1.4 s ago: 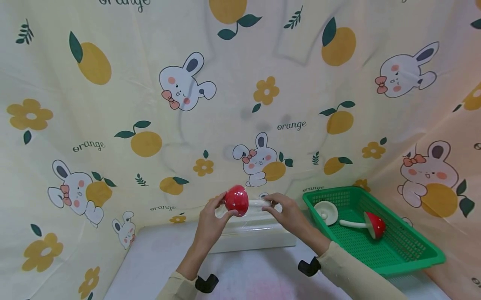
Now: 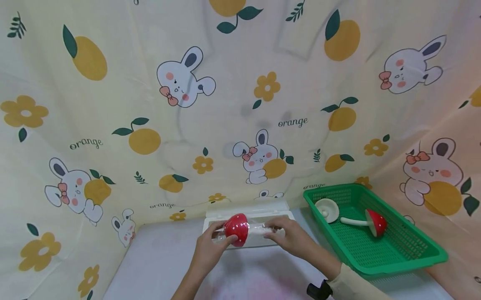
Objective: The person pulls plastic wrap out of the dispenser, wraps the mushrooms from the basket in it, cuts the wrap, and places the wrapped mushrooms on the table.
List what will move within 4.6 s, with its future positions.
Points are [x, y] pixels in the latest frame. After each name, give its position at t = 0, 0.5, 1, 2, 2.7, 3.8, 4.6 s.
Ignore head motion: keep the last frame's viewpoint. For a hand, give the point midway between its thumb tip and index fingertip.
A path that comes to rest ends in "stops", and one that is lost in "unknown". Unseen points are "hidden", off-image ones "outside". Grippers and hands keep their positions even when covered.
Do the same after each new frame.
red-capped toy mushroom: [241, 230] [240, 239] [240, 239] [240, 235] [240, 226] [236, 214] [236, 209]
clear plastic wrap sheet: [255, 228] [254, 234] [252, 235] [253, 231] [252, 225] [250, 217] [250, 214]
left hand: [238, 228] [238, 233] [237, 233] [234, 232] [237, 228] [234, 216] [233, 211]
right hand: [267, 232] [266, 240] [262, 243] [264, 233] [263, 227] [264, 217] [264, 210]

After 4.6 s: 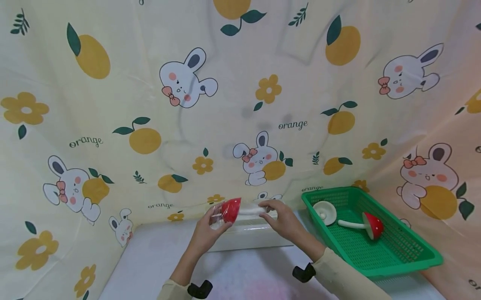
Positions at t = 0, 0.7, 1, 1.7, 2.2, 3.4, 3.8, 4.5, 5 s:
red-capped toy mushroom: [235, 210] [235, 206] [235, 205] [232, 216] [233, 226] [237, 252] [238, 254] stops
clear plastic wrap sheet: [249, 215] [248, 213] [248, 212] [245, 218] [245, 227] [248, 252] stops
left hand: [233, 212] [232, 208] [231, 207] [231, 219] [231, 228] [236, 254] [237, 256] [235, 255] [220, 244]
right hand: [263, 211] [264, 206] [264, 206] [261, 218] [259, 231] [263, 252] [263, 255] [264, 252] [260, 245]

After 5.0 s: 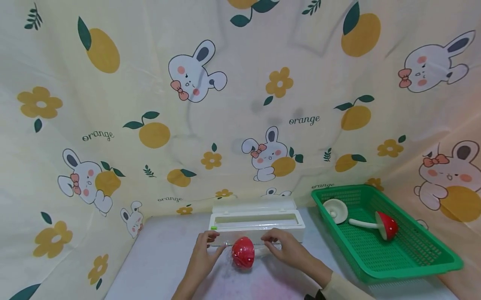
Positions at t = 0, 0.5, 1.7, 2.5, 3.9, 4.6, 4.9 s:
left hand: [227, 240] [217, 232] [223, 224] stops
right hand: [267, 242] [263, 232] [253, 223] [236, 221] [221, 228] stops

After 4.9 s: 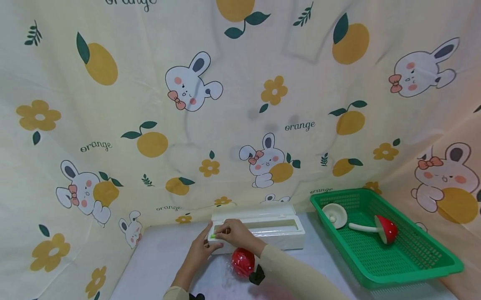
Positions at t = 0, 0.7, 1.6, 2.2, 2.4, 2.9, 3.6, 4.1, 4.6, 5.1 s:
small green slide cutter: [213, 236] [222, 236] [262, 233] [283, 231] [289, 231] [295, 230] [297, 231] stops
right hand: [219, 236] [229, 236] [268, 233] [290, 232] [296, 232] [301, 231] [303, 231] [307, 232] [301, 233] [298, 237]

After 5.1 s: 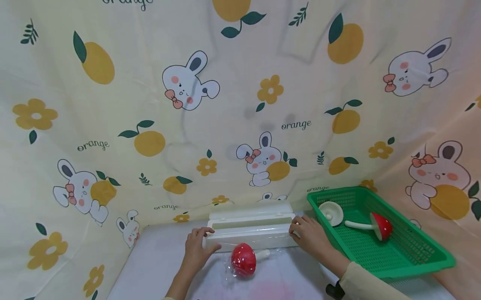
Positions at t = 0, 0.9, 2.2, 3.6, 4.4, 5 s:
left hand: [222, 239] [235, 252] [239, 259] [236, 246] [238, 248] [236, 241]
right hand: [295, 234] [278, 256] [265, 258] [262, 259] [262, 253] [262, 250]

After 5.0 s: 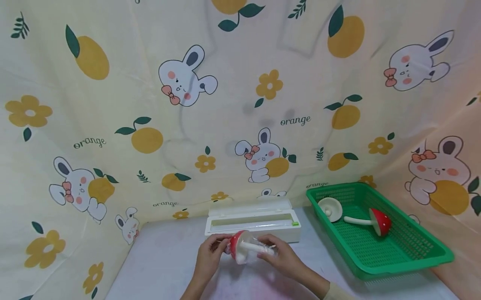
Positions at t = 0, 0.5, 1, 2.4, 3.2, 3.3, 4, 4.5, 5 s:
red-capped toy mushroom: [243, 247] [239, 247] [238, 247] [240, 250] [239, 243] [240, 239] [232, 234] [220, 231] [200, 225]
clear plastic wrap sheet: [250, 250] [248, 251] [247, 250] [248, 254] [246, 247] [247, 243] [239, 239] [226, 238] [205, 233]
left hand: [235, 238] [230, 238] [230, 239] [233, 242] [230, 233] [231, 234] [230, 232] [217, 229] [196, 224]
right hand: [261, 247] [265, 249] [267, 251] [261, 255] [259, 253] [258, 252] [248, 253] [251, 252] [277, 231]

